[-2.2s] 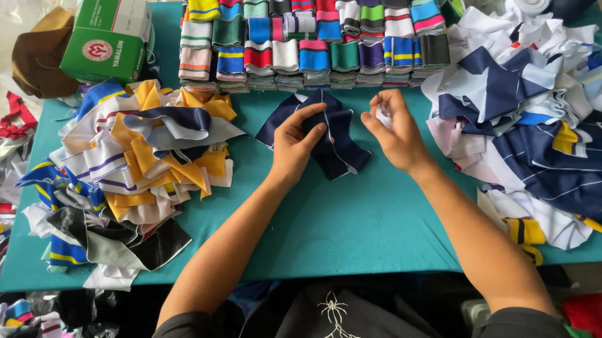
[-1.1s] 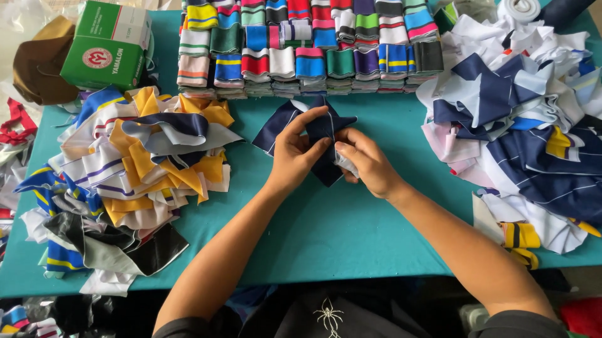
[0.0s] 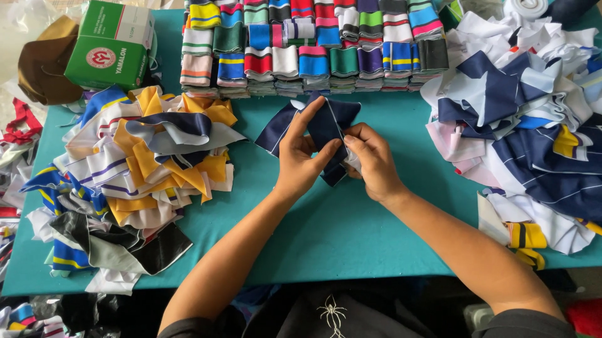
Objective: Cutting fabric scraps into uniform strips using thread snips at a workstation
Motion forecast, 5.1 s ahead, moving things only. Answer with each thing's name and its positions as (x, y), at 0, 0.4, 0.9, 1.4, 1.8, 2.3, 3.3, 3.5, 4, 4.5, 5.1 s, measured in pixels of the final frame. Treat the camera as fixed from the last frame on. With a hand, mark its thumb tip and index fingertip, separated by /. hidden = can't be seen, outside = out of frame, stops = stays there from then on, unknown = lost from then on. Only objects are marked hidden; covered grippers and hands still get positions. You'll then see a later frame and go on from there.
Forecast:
navy fabric scrap with thin white stripes: (325, 131) (324, 131) (323, 131) (329, 132) (329, 131) (332, 132) (339, 132) (341, 132) (342, 133) (323, 139) (333, 150)
thread snips with white cloth-wrapped handle: (351, 155) (352, 155) (351, 157) (355, 155) (354, 154) (356, 154) (362, 153) (364, 152) (365, 153) (379, 124) (382, 118)
left hand: (337, 139)/(319, 97) (340, 142)/(319, 96) (334, 140)/(311, 93) (346, 147)/(327, 100) (345, 146)/(326, 98) (348, 150)/(329, 101) (355, 160)/(338, 107) (357, 163)/(343, 110) (359, 164)/(343, 111) (313, 125)/(300, 99) (342, 139)/(339, 127)
right hand: (348, 137)/(341, 142) (348, 137)/(341, 139) (346, 141)/(337, 145) (352, 134)/(345, 139) (351, 134)/(344, 138) (352, 134)/(347, 138) (358, 130)/(353, 135) (357, 122)/(353, 127) (357, 123)/(355, 129) (354, 120)/(360, 114) (354, 128)/(355, 117)

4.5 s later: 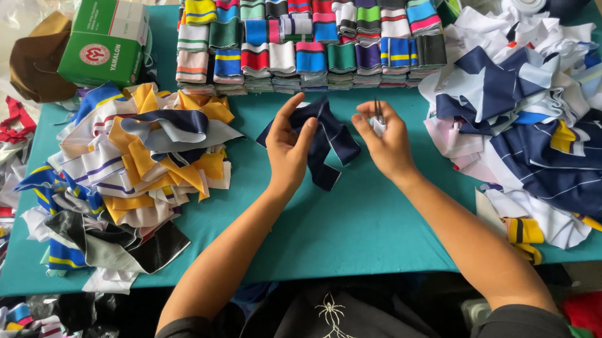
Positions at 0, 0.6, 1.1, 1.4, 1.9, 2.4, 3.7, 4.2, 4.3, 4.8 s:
navy fabric scrap with thin white stripes: (322, 136) (332, 147) (335, 148) (330, 147) (333, 152) (332, 147) (347, 139) (348, 101) (354, 86) (332, 130)
thread snips with white cloth-wrapped handle: (378, 120) (381, 115) (379, 124) (366, 129) (373, 142) (373, 137) (398, 113) (421, 96) (438, 86) (378, 106)
left hand: (312, 122)/(298, 95) (341, 135)/(338, 124) (357, 145)/(353, 170) (333, 125)/(347, 122) (320, 128)/(333, 152) (308, 123)/(320, 115) (324, 123)/(339, 135) (351, 130)/(346, 80) (355, 126)/(342, 95) (340, 112)/(340, 116)
right hand: (353, 117)/(359, 111) (353, 124)/(354, 113) (349, 133)/(349, 121) (337, 146)/(336, 127) (350, 166)/(345, 152) (355, 151)/(349, 141) (376, 107)/(376, 71) (385, 108)/(390, 103) (394, 95)/(404, 88) (357, 114)/(364, 87)

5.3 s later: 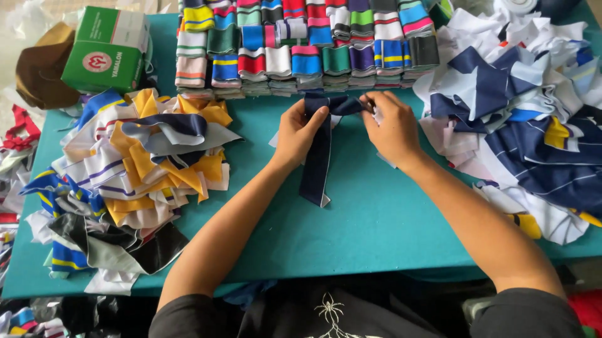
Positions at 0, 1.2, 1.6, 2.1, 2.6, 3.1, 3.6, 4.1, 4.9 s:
navy fabric scrap with thin white stripes: (323, 131) (330, 130) (327, 121) (333, 119) (332, 120) (331, 113) (337, 113) (338, 115) (342, 118)
thread snips with white cloth-wrapped handle: (375, 113) (376, 110) (356, 132) (359, 135) (360, 136) (356, 145) (359, 141) (363, 138) (366, 140)
left hand: (333, 107)/(329, 116) (324, 107)/(327, 93) (332, 110)/(318, 74) (350, 126)/(332, 77) (349, 127)/(333, 77) (341, 119)/(320, 68) (348, 124)/(327, 72) (352, 127)/(330, 75) (357, 135)/(332, 84)
right hand: (366, 112)/(363, 102) (363, 118)/(369, 98) (356, 119)/(338, 124) (361, 118)/(345, 118) (360, 117)/(350, 134) (356, 125)/(344, 144) (364, 122)/(347, 135) (369, 120)/(353, 125) (365, 117)/(360, 136)

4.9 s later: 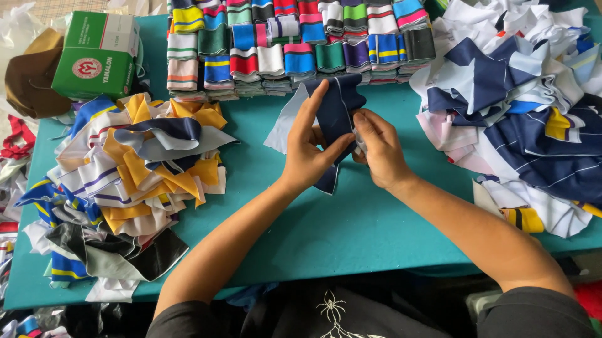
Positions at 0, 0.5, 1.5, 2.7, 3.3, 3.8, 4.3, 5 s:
navy fabric scrap with thin white stripes: (334, 117) (337, 119) (342, 123) (346, 124) (332, 132) (335, 129) (333, 137) (326, 139)
thread snips with white cloth-wrapped handle: (359, 138) (362, 138) (366, 138) (369, 138) (379, 108) (377, 107) (369, 113) (358, 138)
left hand: (350, 134)/(321, 84) (356, 140)/(329, 85) (362, 147)/(336, 91) (365, 153)/(346, 97) (328, 119)/(312, 83) (329, 109)/(326, 107) (321, 115)/(319, 139) (324, 127)/(318, 132)
right hand: (357, 115)/(353, 135) (359, 111)/(356, 135) (364, 110)/(364, 134) (366, 108)/(359, 124) (367, 97)/(360, 107) (355, 109)/(356, 105) (351, 116)/(344, 111) (338, 148)/(345, 149)

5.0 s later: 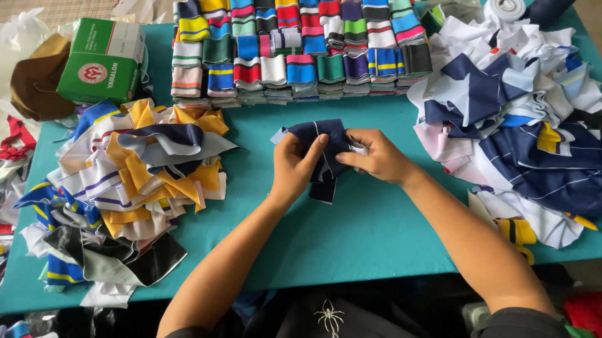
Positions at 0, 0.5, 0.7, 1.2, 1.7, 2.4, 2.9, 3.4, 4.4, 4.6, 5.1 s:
thread snips with white cloth-wrapped handle: (357, 147) (356, 143) (359, 141) (360, 140) (359, 136) (367, 133) (377, 117) (342, 159) stops
left hand: (324, 136)/(318, 142) (325, 139)/(281, 98) (325, 142)/(288, 97) (332, 149)/(324, 111) (335, 152)/(332, 118) (305, 130)/(305, 107) (314, 129)/(307, 102) (314, 131)/(305, 96) (324, 139)/(308, 96) (324, 140)/(309, 96) (332, 145)/(317, 98)
right hand: (337, 157)/(344, 159) (336, 156)/(330, 140) (339, 153)/(328, 128) (340, 152)/(330, 127) (340, 146)/(333, 131) (346, 142)/(348, 130) (367, 113)/(373, 96) (338, 146)/(323, 152) (339, 136)/(333, 155) stops

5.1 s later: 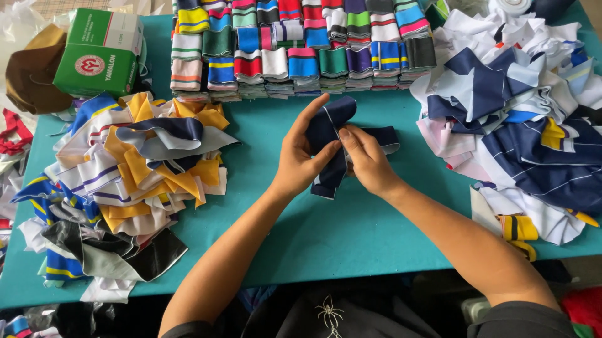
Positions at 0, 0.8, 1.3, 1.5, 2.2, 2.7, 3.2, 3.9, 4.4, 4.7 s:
thread snips with white cloth-wrapped handle: (347, 153) (350, 151) (351, 150) (349, 149) (357, 145) (349, 149) (348, 153) (351, 157) stops
left hand: (335, 140)/(320, 91) (340, 147)/(321, 91) (344, 153)/(324, 92) (344, 157)/(323, 92) (320, 122)/(320, 103) (319, 134)/(315, 98) (330, 134)/(316, 92) (337, 140)/(319, 93) (339, 143)/(322, 93) (342, 146)/(326, 97)
right hand: (342, 129)/(334, 148) (348, 128)/(336, 146) (347, 125)/(345, 148) (344, 126)/(343, 149) (348, 122)/(348, 144) (347, 125)/(337, 151) (345, 122)/(345, 152) (349, 123)/(347, 150) (351, 124)/(350, 150) (353, 122)/(352, 149)

